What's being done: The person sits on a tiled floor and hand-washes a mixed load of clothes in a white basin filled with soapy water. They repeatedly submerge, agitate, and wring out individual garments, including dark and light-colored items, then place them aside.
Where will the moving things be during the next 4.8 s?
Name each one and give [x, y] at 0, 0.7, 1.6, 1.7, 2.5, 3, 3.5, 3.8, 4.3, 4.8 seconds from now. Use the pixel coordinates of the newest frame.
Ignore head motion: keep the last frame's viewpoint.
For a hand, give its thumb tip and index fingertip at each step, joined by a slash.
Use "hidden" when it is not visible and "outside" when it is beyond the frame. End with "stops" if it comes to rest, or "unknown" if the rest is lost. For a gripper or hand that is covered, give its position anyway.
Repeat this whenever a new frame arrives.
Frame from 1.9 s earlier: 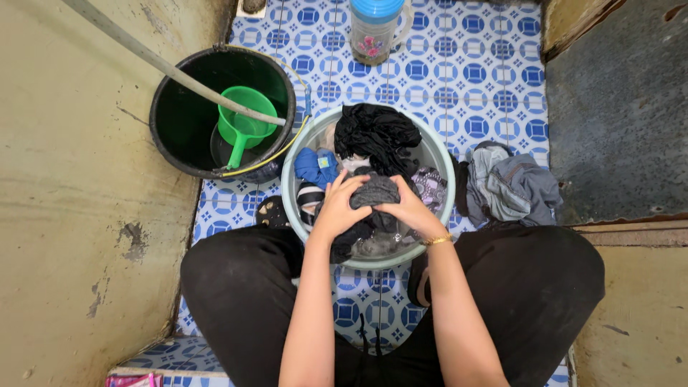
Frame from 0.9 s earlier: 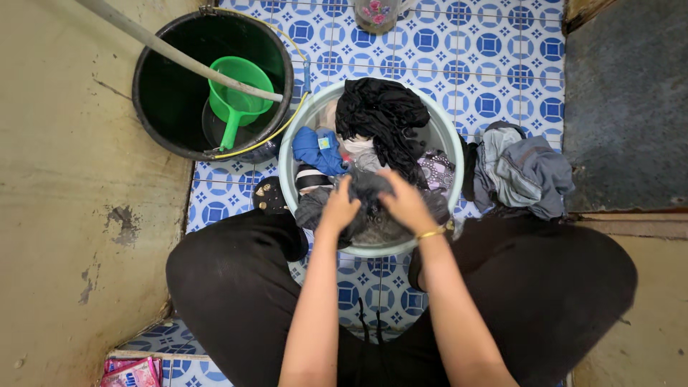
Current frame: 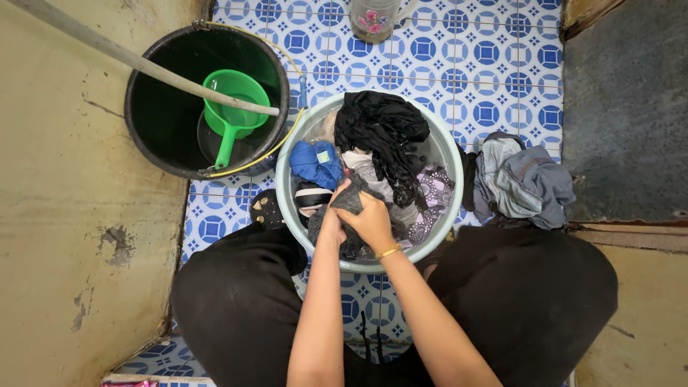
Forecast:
dark grey ribbed garment: [351, 210] [356, 206] [356, 213] [359, 212] [376, 212] [366, 207] [361, 203] [365, 212] [362, 218] [358, 219]
left hand: [346, 182]/[356, 186] [358, 191]/[336, 181] [343, 182]/[357, 188] [346, 182]/[357, 183] [378, 203]/[373, 178] [358, 197]/[334, 181] [369, 201]/[354, 180] [357, 182]/[356, 178] [356, 182]/[364, 192] [355, 203]/[344, 182]
right hand: [341, 208]/[348, 199] [363, 222]/[360, 192] [357, 183]/[360, 185] [368, 176]/[374, 174] [378, 232]/[381, 187] [385, 206]/[385, 174] [374, 208]/[381, 187] [372, 196]/[378, 189] [365, 181]/[377, 181] [371, 219]/[364, 195]

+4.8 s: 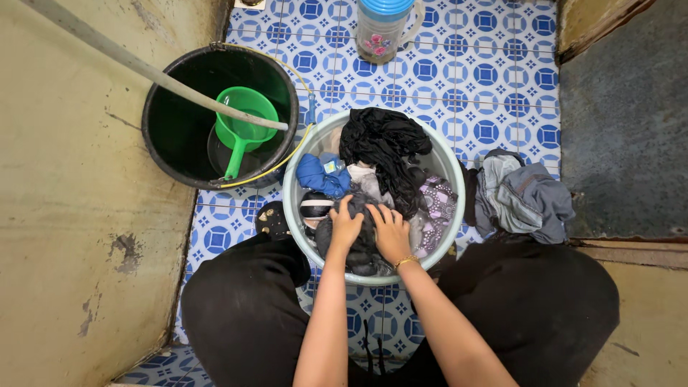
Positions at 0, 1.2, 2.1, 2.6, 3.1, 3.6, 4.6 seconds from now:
dark grey ribbed garment: [362, 231] [378, 227] [385, 210] [388, 224] [401, 211] [376, 226] [371, 221]
left hand: [360, 215]/[349, 194] [364, 190]/[367, 199] [359, 201]/[346, 190] [380, 225]/[372, 198] [375, 212]/[371, 193] [371, 243]/[358, 207] [366, 228]/[351, 194]
right hand: [376, 231]/[369, 207] [390, 193]/[393, 184] [402, 226]/[425, 184] [396, 227]/[392, 209] [429, 202]/[423, 184] [384, 251]/[395, 217] [375, 220]/[383, 203]

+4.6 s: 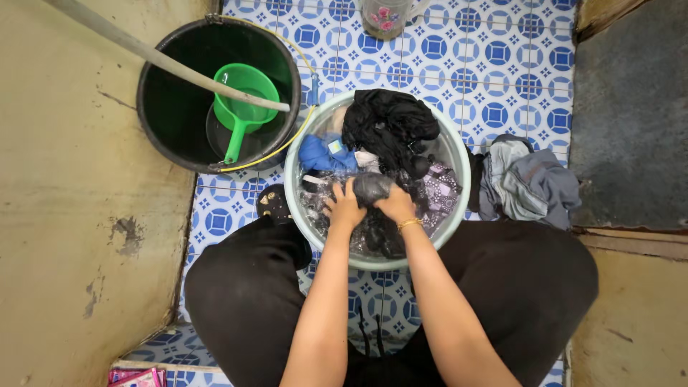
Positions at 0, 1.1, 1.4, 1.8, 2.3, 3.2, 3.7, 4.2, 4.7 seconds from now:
dark grey ribbed garment: [372, 204] [368, 203] [367, 198] [363, 199] [368, 209] [365, 211] [385, 194] [422, 188] [400, 189]
left hand: [367, 211]/[353, 176] [356, 239]/[359, 205] [351, 226]/[358, 202] [364, 197]/[353, 184] [367, 195]/[358, 178] [364, 224]/[355, 194] [406, 235]/[355, 182] [383, 217]/[379, 196] [407, 211]/[389, 172]
right hand: [376, 203]/[385, 186] [370, 240]/[382, 210] [367, 239]/[375, 222] [363, 204]/[377, 190] [375, 208]/[380, 178] [363, 222]/[378, 193] [386, 195]/[399, 179] [472, 178]/[475, 160] [399, 241]/[456, 160]

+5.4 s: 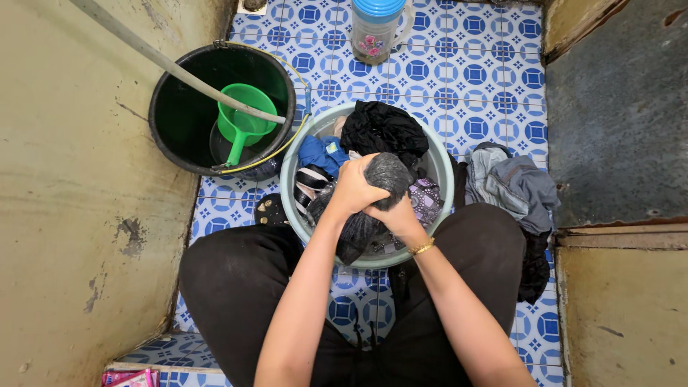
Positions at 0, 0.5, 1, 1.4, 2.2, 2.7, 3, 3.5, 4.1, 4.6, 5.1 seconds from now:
dark grey ribbed garment: [378, 191] [386, 178] [389, 171] [382, 159] [365, 143] [355, 141] [342, 143] [355, 158] [368, 162] [375, 137] [260, 131]
left hand: [387, 189]/[385, 159] [385, 203]/[344, 129] [397, 206]/[378, 162] [386, 192]/[375, 171] [375, 178]/[367, 160] [368, 168]/[354, 146] [355, 158]/[344, 141] [369, 180]/[357, 164] [381, 188]/[357, 168] [382, 170]/[346, 143] [232, 201]/[192, 152]
right hand: [363, 208]/[372, 179] [380, 189]/[388, 166] [376, 181]/[383, 158] [372, 171]/[380, 150] [359, 205]/[364, 169] [380, 185]/[365, 186] [383, 177]/[371, 190] [416, 159]/[387, 154] [395, 161]/[390, 175] [399, 154]/[411, 135] [264, 165]/[287, 131]

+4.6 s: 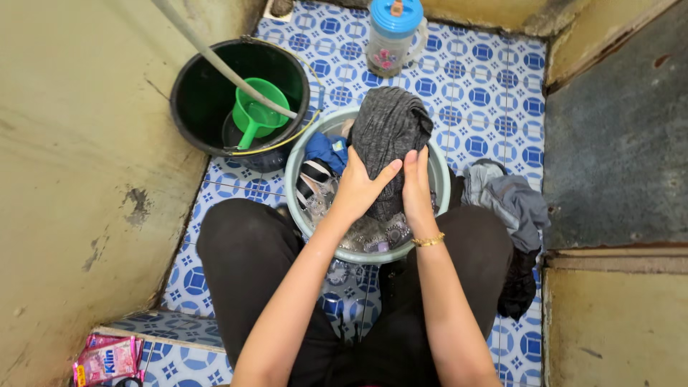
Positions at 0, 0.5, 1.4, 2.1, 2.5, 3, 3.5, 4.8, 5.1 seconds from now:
dark grey ribbed garment: [389, 140] [291, 117] [222, 217] stops
beige garment: hidden hidden hidden hidden [351, 246] [345, 226] [372, 211] [366, 217] [372, 220]
left hand: [397, 165]/[365, 138] [265, 168]/[233, 121] [184, 225]/[182, 217] [322, 179]/[321, 161] [347, 191]/[348, 186] [336, 206]/[340, 196] [354, 218]/[349, 207] [373, 221]/[370, 212] [358, 236]/[354, 220]
right hand: [413, 154]/[424, 141] [291, 146]/[313, 120] [222, 196]/[218, 197] [372, 165]/[357, 167] [350, 215]/[348, 215] [346, 220]/[351, 219] [387, 200]/[390, 204] [358, 234]/[369, 210] [373, 219]/[379, 214]

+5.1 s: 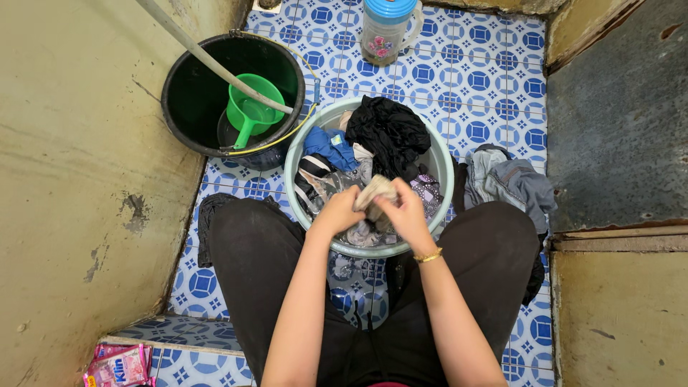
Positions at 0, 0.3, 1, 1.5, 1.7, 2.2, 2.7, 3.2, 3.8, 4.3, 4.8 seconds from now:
beige garment: [375, 199] [380, 194] [367, 194] [355, 207] [349, 213] [349, 212] [354, 208] [346, 205] [360, 202] [352, 215] [354, 210]
left hand: [363, 215]/[358, 200] [349, 182]/[346, 179] [344, 184]/[341, 191] [344, 211]/[336, 198] [346, 195]/[340, 193] [344, 178]/[354, 188] [342, 198]/[336, 192] [335, 179]/[349, 188] [345, 183]/[352, 187] [342, 199]/[343, 199] [347, 178]/[359, 184]
right hand: [377, 197]/[382, 191] [395, 186]/[407, 162] [390, 166]/[392, 159] [351, 221]/[349, 200] [348, 199]/[347, 193] [349, 177]/[353, 186] [346, 224]/[346, 207] [331, 198]/[339, 195] [368, 180]/[375, 182] [346, 201]/[347, 202] [346, 174]/[352, 181]

